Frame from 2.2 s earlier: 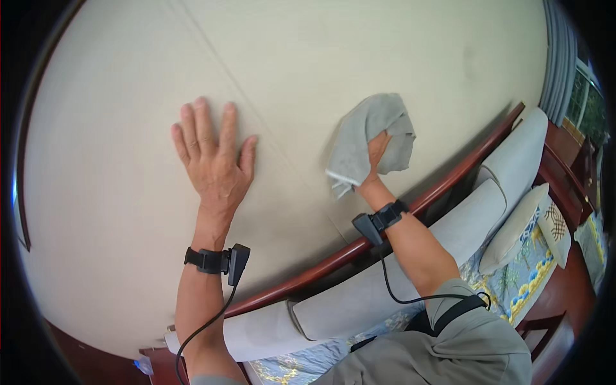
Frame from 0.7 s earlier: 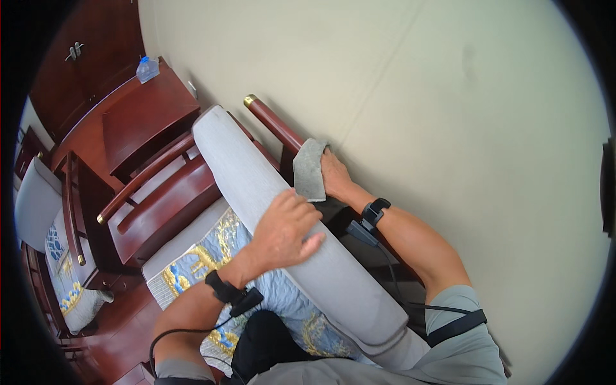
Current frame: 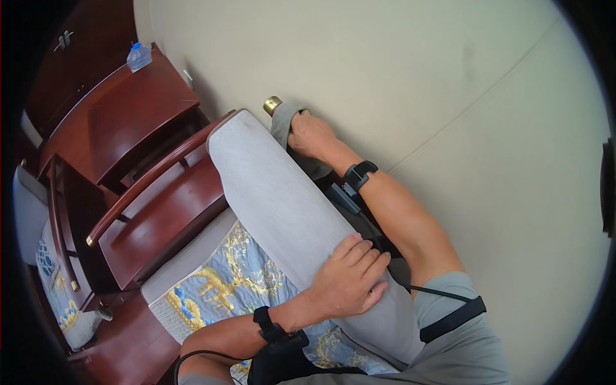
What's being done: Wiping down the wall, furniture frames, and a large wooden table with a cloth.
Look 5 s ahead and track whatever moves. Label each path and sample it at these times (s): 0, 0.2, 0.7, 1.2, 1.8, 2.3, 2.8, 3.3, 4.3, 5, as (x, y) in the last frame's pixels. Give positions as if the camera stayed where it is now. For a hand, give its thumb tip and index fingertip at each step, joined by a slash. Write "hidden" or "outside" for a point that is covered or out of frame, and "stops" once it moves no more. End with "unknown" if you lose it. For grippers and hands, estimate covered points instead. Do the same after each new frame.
grey cleaning cloth: (286, 125) (327, 164) (426, 291) (438, 317) (431, 313) (434, 317) (436, 311) (424, 289) hidden (599, 137)
light grey sofa back cushion: (303, 231) (317, 238) (355, 267) (354, 281) (343, 275) (357, 280) (367, 276) (341, 277) (353, 305) (353, 305)
left hand: (382, 285)/(386, 257) (379, 285)/(388, 256) (373, 270)/(381, 252) (360, 263)/(364, 245) (350, 253)/(357, 238) (361, 250)/(366, 240) (375, 262)/(381, 251) (379, 266)/(384, 254) (448, 179)/(457, 144) (455, 87)/(463, 34)
right hand: (293, 134)/(300, 122) (330, 174)/(337, 160) (425, 298)/(428, 281) (436, 323)/(445, 307) (434, 320)/(438, 316) (433, 323)/(436, 310) (431, 320)/(434, 307) (421, 294)/(418, 286) unknown

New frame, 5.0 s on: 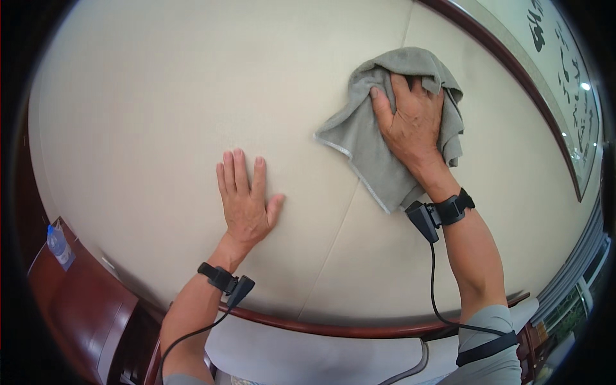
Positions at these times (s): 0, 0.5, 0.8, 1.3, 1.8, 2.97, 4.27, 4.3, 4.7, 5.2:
grey cleaning cloth: (390, 120) (391, 109) (363, 112) (424, 171) (467, 207) (497, 202) (442, 214) (435, 212) (381, 204) (285, 147)
left hand: (278, 188)/(261, 154) (315, 223)/(302, 188) (326, 218)/(316, 182) (311, 202)/(300, 164) (273, 205)/(261, 171) (209, 176)/(190, 144) (260, 211)/(237, 174) (266, 209)/(243, 172) (287, 213)/(266, 176) (273, 239)/(269, 221)
right hand: (377, 92)/(391, 71) (374, 81)/(384, 65) (347, 93)/(349, 69) (394, 182)/(399, 164) (450, 207)/(455, 198) (485, 207)/(493, 198) (425, 216)/(434, 199) (419, 214)/(428, 197) (365, 204)/(371, 187) (260, 143)/(258, 132)

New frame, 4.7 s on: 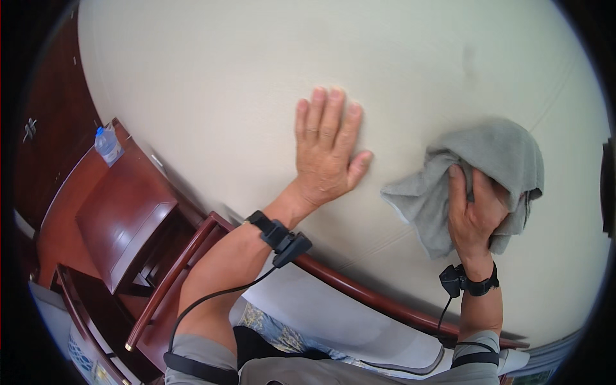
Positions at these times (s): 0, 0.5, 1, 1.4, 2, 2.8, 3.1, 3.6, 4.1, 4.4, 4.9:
grey cleaning cloth: (472, 178) (383, 74) outside (276, 63) (314, 187) (518, 117) (524, 57) outside (356, 6) (406, 39) (467, 107)
left hand: (369, 148)/(355, 101) (342, 169)/(343, 149) (299, 241)/(290, 239) (308, 230)/(303, 229) (301, 236)/(298, 235) (314, 152)/(312, 118) (350, 111)/(334, 63) (396, 154)/(385, 103) (371, 152)/(365, 106) (364, 142)/(356, 98) (385, 111)/(400, 69)
right hand: (455, 170)/(467, 155) (355, 62)/(354, 49) outside (251, 67)/(247, 60) (308, 200)/(304, 193) (512, 98)/(512, 81) (516, 25)/(518, 12) outside outside (381, 17)/(385, 13) (450, 86)/(455, 80)

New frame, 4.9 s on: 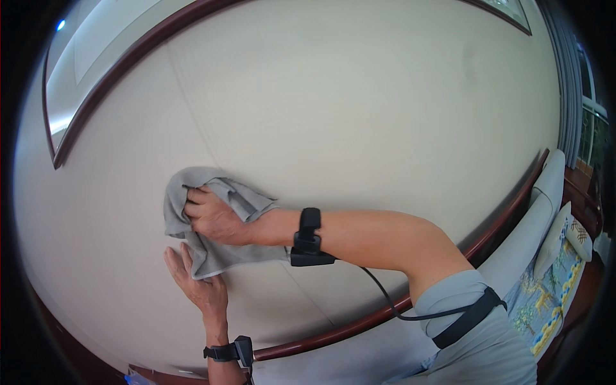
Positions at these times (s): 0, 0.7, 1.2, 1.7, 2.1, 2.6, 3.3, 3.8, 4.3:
grey cleaning cloth: (217, 217) (351, 105) (380, 146) (323, 181) (277, 104) (355, 82) (420, 156) (391, 204) (297, 210)
left hand: (202, 264)/(178, 244) (230, 245)/(209, 226) (236, 249)/(215, 228) (238, 249)/(218, 229) (241, 250)/(220, 231) (240, 250)/(218, 230) (238, 248)/(214, 229) (241, 246)/(217, 227) (245, 246)/(224, 227)
right hand: (196, 224)/(193, 219) (333, 84)/(338, 66) (375, 135)/(375, 111) (304, 194)/(311, 186) (252, 95)/(256, 84) (334, 38)/(335, 25) (413, 142)/(421, 116) (387, 192)/(396, 167) (291, 224)/(280, 215)

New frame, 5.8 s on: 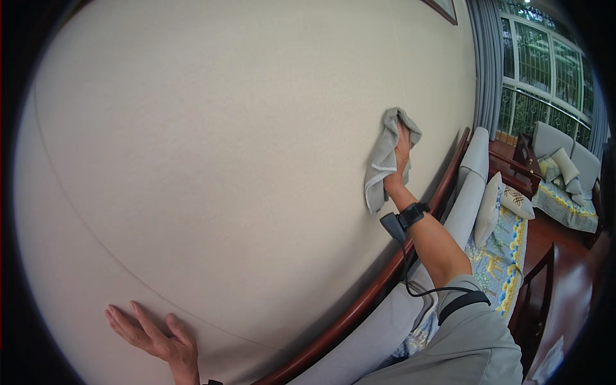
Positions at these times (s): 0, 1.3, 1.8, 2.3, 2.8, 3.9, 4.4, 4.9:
grey cleaning cloth: (388, 154) (343, 44) (255, 55) (195, 125) (177, 177) (232, 361) stops
left hand: (164, 317)/(128, 300) (185, 321)/(152, 306) (228, 304)/(192, 287) (289, 304)/(274, 284) (331, 373)/(318, 368) outside outside outside
right hand: (381, 136)/(395, 116) (328, 4)/outside (221, 20)/outside (144, 111)/(142, 62) (145, 168)/(127, 138) (233, 371)/(226, 379) (231, 376)/(223, 381) (242, 372)/(229, 383)

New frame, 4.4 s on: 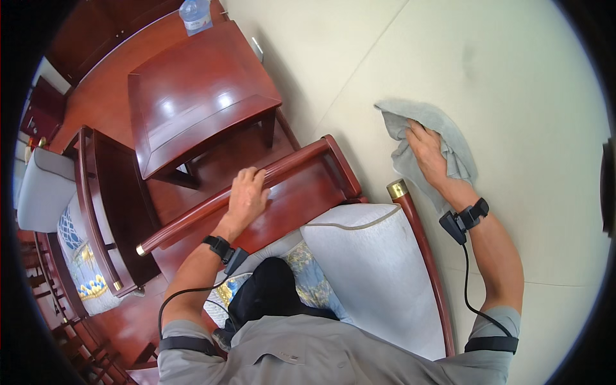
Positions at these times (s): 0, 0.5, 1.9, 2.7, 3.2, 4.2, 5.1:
grey cleaning cloth: (431, 149) (426, 148) (393, 48) outside hidden (401, 63) (228, 186)
left hand: (267, 191)/(264, 172) (256, 197)/(248, 180) (256, 192)/(245, 182) (259, 185)/(249, 176) (263, 192)/(254, 180) (260, 192)/(250, 181) (215, 219)/(207, 205)
right hand: (413, 142)/(406, 131) (410, 151)/(398, 134) (383, 43)/(380, 40) outside unknown

